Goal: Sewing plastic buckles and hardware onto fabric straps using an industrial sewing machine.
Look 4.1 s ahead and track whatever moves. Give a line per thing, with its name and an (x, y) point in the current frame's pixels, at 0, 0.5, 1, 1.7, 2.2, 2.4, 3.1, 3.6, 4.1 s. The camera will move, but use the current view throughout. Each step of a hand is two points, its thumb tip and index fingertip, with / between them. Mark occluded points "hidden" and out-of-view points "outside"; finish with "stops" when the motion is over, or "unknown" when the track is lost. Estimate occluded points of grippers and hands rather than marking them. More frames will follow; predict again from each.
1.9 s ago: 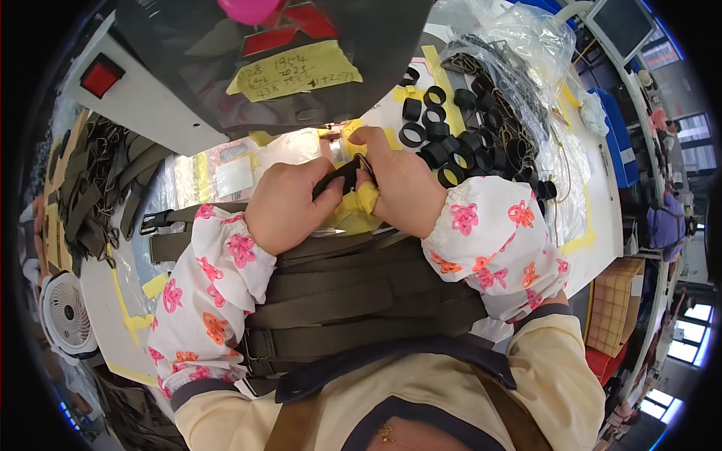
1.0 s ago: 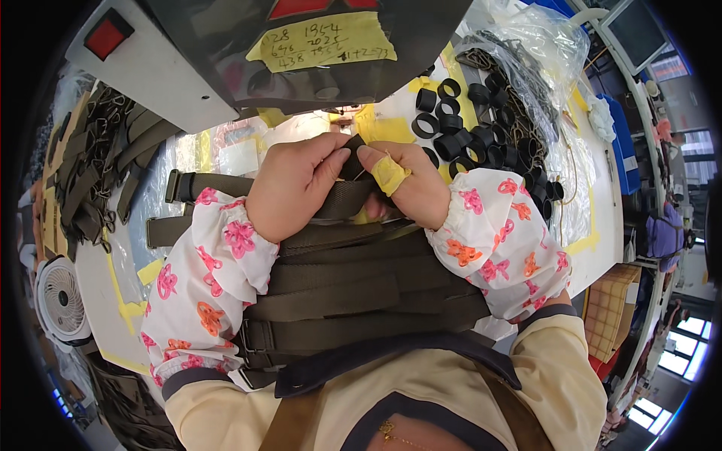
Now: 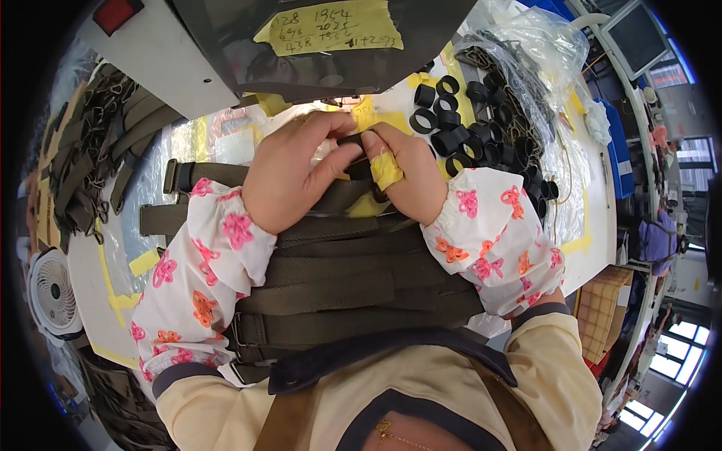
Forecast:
olive webbing strap: (235, 176) (288, 157) (285, 126) (269, 134) (253, 134) (249, 148) hidden hidden hidden
metal snap hook: (372, 184) (397, 188) (390, 131) hidden hidden hidden hidden hidden hidden
left hand: (349, 149)/(344, 143) (326, 158)/(336, 134) (333, 146)/(350, 130) (330, 163)/(335, 146) (323, 175)/(346, 147) (312, 164)/(324, 141) (323, 143)/(348, 125) (317, 136)/(330, 122) (297, 134)/(318, 119)
right hand: (363, 149)/(368, 146) (358, 129)/(345, 147) (360, 137)/(372, 108) (372, 145)/(356, 125) (370, 152)/(356, 132) (371, 151)/(362, 135) (360, 148)/(356, 141) (320, 142)/(322, 139) (330, 136)/(330, 135)

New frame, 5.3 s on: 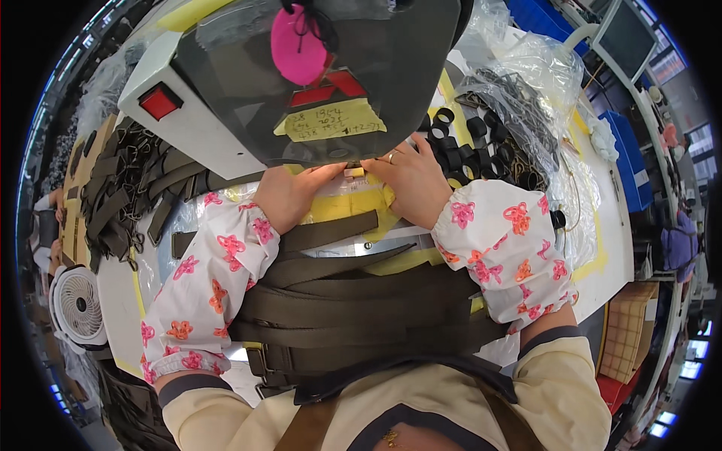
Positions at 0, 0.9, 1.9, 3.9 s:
olive webbing strap: (253, 178) (251, 180) (249, 175) (205, 168)
metal snap hook: hidden hidden (358, 149) (285, 181)
olive webbing strap: (310, 235) (310, 235) (310, 235) (268, 220)
left hand: (313, 186)/(335, 168) (330, 190)/(341, 180) (198, 195)/(205, 169) (358, 238)/(362, 215)
right hand: (392, 191)/(367, 165) (397, 194)/(371, 175) (390, 164)/(374, 158) (444, 104)/(446, 99)

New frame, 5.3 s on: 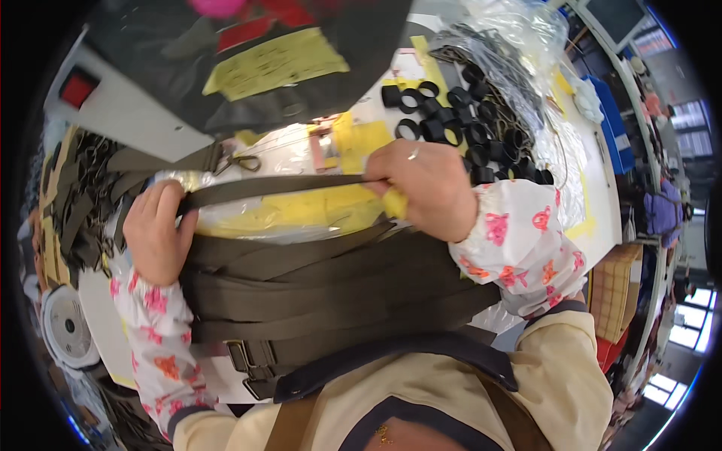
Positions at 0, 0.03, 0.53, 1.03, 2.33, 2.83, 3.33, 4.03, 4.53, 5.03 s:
olive webbing strap: (259, 186) (262, 191) (231, 214) (234, 210) (206, 215) (219, 217) (241, 219) (263, 173) (250, 152) (255, 155)
black plastic loop: hidden hidden hidden hidden hidden hidden (226, 220) (206, 206) (206, 187) (221, 182)
metal snap hook: hidden hidden hidden (448, 72) (304, 168) hidden hidden (374, 178) (363, 153) (376, 132)
left hand: (213, 209)/(201, 191) (194, 213)/(184, 192) (344, 195)/(334, 188) (346, 184)/(328, 180) (309, 178)/(302, 176) (320, 167)/(319, 159) (326, 186)/(329, 162) (369, 247)/(384, 234) (316, 157)/(324, 139) (317, 170)/(338, 145)
right hand: (377, 186)/(376, 174) (375, 188)/(370, 176) (467, 70)/(460, 61) (457, 50)/(472, 56) (316, 182)/(323, 162) (333, 158)/(333, 189) (344, 153)/(347, 184) (347, 110)/(330, 130) (343, 117)/(345, 127) (353, 153)/(351, 117)

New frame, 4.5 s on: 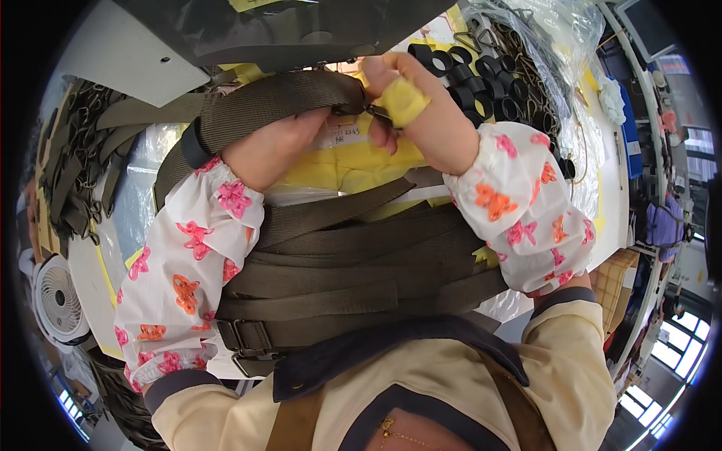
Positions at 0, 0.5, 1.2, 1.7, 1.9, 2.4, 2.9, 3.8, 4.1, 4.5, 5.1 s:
olive webbing strap: (248, 108) (259, 111) (242, 116) (212, 130) (215, 115) (222, 110) (228, 109) (173, 116) (209, 119) (207, 121) (193, 117)
black plastic loop: (195, 144) (213, 139) (187, 150) (192, 136) (191, 131) (195, 129) (216, 119) (197, 129) (190, 133) stops
metal snap hook: (378, 112) (392, 92) hidden hidden hidden hidden hidden hidden hidden hidden hidden
left hand: (323, 113)/(334, 93) (323, 127)/(349, 102) (327, 135)/(340, 115) (304, 124)/(326, 105) (311, 122)/(330, 106) (305, 118)/(326, 95) (316, 120)/(333, 99) (291, 105)/(316, 85) (304, 123)/(324, 111) (303, 125)/(315, 116) (284, 100)/(309, 85)
right hand: (360, 69)/(359, 82) (365, 112)/(365, 74) (373, 115)/(356, 98) (374, 124)/(351, 106) (373, 119)/(360, 105) (379, 114)/(360, 100) (393, 115)/(365, 97) (385, 117)/(360, 85) (388, 135)/(353, 103) (389, 128)/(354, 103) (382, 106)/(352, 81)

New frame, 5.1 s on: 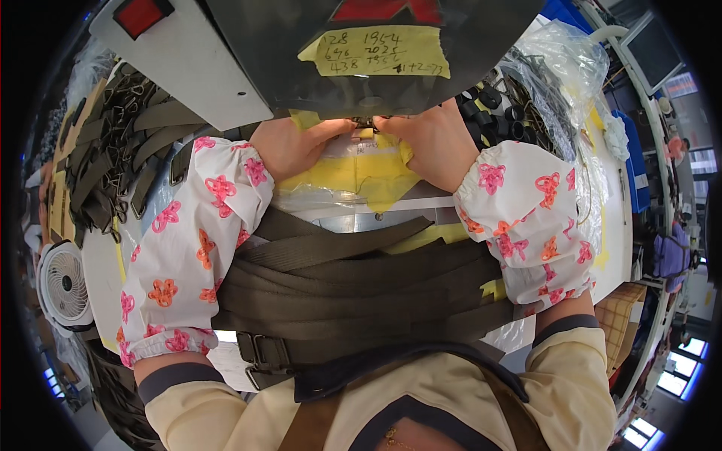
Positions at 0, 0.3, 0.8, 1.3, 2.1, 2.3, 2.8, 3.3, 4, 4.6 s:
olive webbing strap: (238, 141) (231, 138) (273, 144) (204, 115) (203, 126) stops
black plastic loop: (225, 155) (224, 157) (221, 160) (149, 126) hidden hidden hidden hidden hidden hidden
metal snap hook: hidden hidden (380, 132) (275, 115) (290, 137) stops
olive webbing strap: hidden hidden (296, 280) (296, 280) (286, 282) (267, 214) (257, 201) (261, 195) (256, 193) (254, 191)
black plastic loop: hidden hidden hidden hidden (451, 117) (451, 117) (451, 117) (446, 120) (441, 123) (407, 171)
left hand: (319, 136)/(342, 125) (305, 147)/(332, 125) (185, 171)/(193, 149) (132, 118)/(139, 95) (178, 282)/(170, 274) (143, 207)/(142, 193) (371, 237)/(360, 197) (376, 218)/(368, 191) (379, 206)/(369, 182) (373, 193)/(373, 172)
right hand: (407, 149)/(381, 125) (407, 148)/(382, 125) (415, 144)/(397, 132) (286, 163)/(281, 153) (340, 306)/(331, 280) (364, 224)/(355, 204) (452, 152)/(460, 141) (450, 107)/(451, 99) (452, 127)/(454, 122) (412, 165)/(404, 157)

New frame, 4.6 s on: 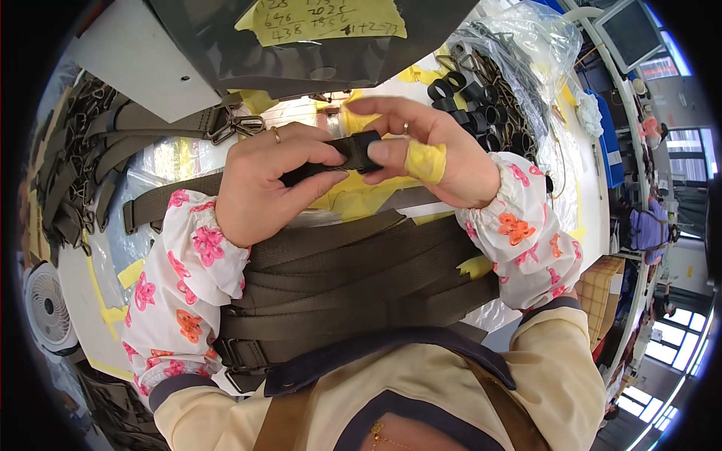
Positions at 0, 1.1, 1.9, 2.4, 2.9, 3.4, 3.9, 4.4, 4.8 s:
olive webbing strap: (209, 186) (207, 191) (316, 176) (213, 182) (213, 179) (206, 189) (219, 184) (230, 191) (212, 189)
black plastic loop: (365, 151) (324, 170) (212, 183) (154, 195) (155, 196) (155, 208) (183, 189) stops
metal snap hook: hidden hidden hidden (465, 74) (375, 114) (355, 153) (362, 171) (368, 188) (348, 165)
left hand: (333, 178)/(332, 156) (338, 190)/(326, 140) (292, 194)/(318, 139) (335, 167)/(320, 158) (332, 139)/(326, 132) (337, 162)/(320, 142) (334, 142)/(327, 132) (334, 165)/(347, 135) (333, 159)/(327, 159)
right hand: (372, 145)/(364, 138) (345, 165)/(339, 160) (370, 179)/(356, 160) (475, 70)/(470, 60) (396, 130)/(386, 114) (341, 162)/(351, 135) (356, 131)/(346, 156) (358, 131)/(345, 154) (349, 146)/(359, 154)

